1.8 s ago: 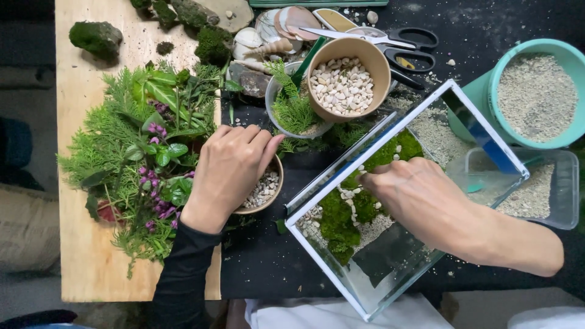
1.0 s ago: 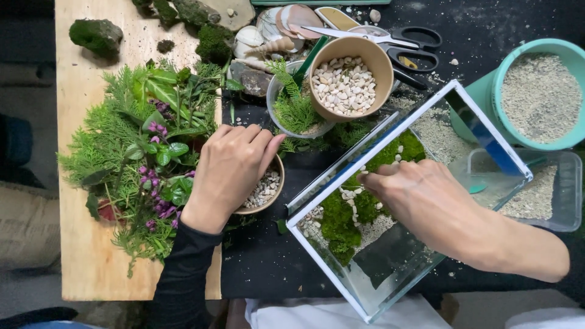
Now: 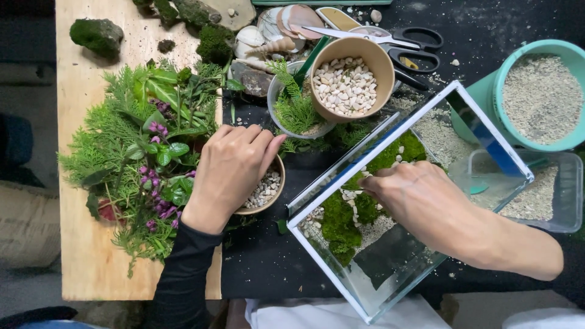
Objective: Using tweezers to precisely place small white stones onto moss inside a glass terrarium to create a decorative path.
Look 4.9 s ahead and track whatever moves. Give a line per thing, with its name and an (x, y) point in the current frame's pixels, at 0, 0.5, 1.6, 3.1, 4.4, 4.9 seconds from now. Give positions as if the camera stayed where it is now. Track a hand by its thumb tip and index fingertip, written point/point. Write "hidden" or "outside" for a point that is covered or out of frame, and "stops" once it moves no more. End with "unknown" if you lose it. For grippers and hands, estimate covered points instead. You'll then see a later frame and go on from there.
metal tweezers: hidden hidden (383, 190) (357, 167) (333, 188) (331, 197)
left hand: (282, 141)/(266, 154) (281, 141)/(266, 153) (281, 141)/(267, 152) (242, 149)/(233, 138) (350, 175)/(326, 170) (357, 180)/(328, 177)
right hand: (389, 186)/(364, 179) (393, 188)/(370, 180) (391, 194)/(382, 187) (370, 183)/(367, 164) (342, 199)/(348, 197) (340, 202)/(360, 215)

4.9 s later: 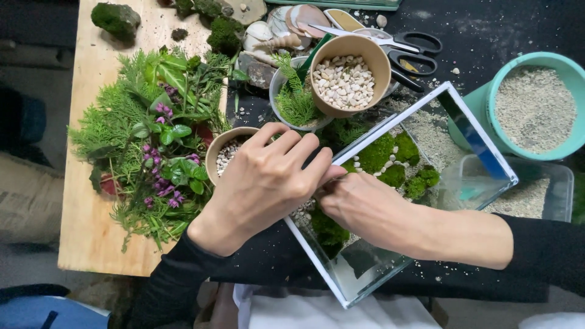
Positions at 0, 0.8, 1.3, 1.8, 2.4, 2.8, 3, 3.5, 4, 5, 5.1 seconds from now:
metal tweezers: (324, 189) (356, 181) (357, 177) (358, 186) (353, 187) hidden hidden hidden (367, 193) stops
left hand: (344, 165)/(317, 161) (352, 168)/(327, 166) stops
right hand: (332, 194)/(350, 208) (357, 186)/(370, 190) (355, 182)/(369, 189) (359, 196)/(370, 199) (355, 194)/(361, 188) (358, 199)/(353, 210) (357, 199)/(344, 207) (354, 192)/(353, 201) (360, 200)/(376, 206) (358, 200)/(374, 208) (360, 199)/(371, 207)

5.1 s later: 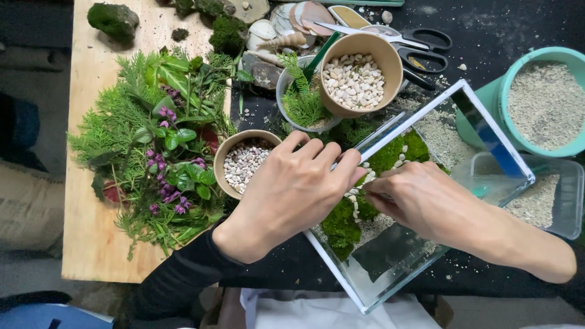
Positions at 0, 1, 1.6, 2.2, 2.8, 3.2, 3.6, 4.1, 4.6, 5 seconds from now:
right hand: (370, 201)/(381, 209) (379, 206)/(390, 208) (378, 197)/(380, 202) (389, 200)/(386, 205) (359, 211)/(379, 215) (350, 209)/(361, 224) (338, 205)/(355, 220) (334, 201)/(352, 216) (374, 200)/(386, 209) (377, 198)/(394, 211)

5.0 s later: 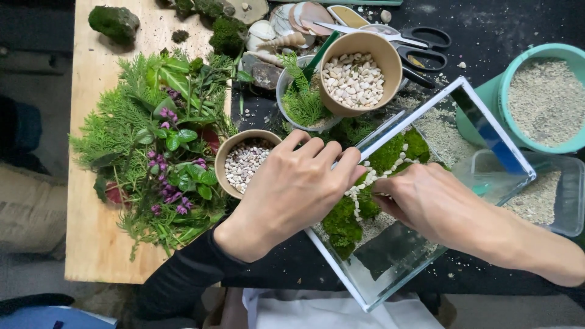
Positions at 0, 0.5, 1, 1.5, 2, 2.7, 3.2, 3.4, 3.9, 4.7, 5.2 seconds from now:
metal tweezers: (382, 195) (380, 194) (380, 193) (373, 192) (367, 193) (358, 194) (385, 195) (384, 197) (385, 193) (382, 194) (352, 196)
right hand: (378, 196)/(395, 209) (376, 199)/(384, 205) (374, 200)/(383, 205) (367, 200)/(382, 201) (361, 207)/(358, 222) (352, 197)/(364, 203) (380, 200)/(399, 214) (376, 200)/(400, 211) (381, 197)/(399, 212) (376, 199)/(397, 213) (345, 199)/(368, 202)

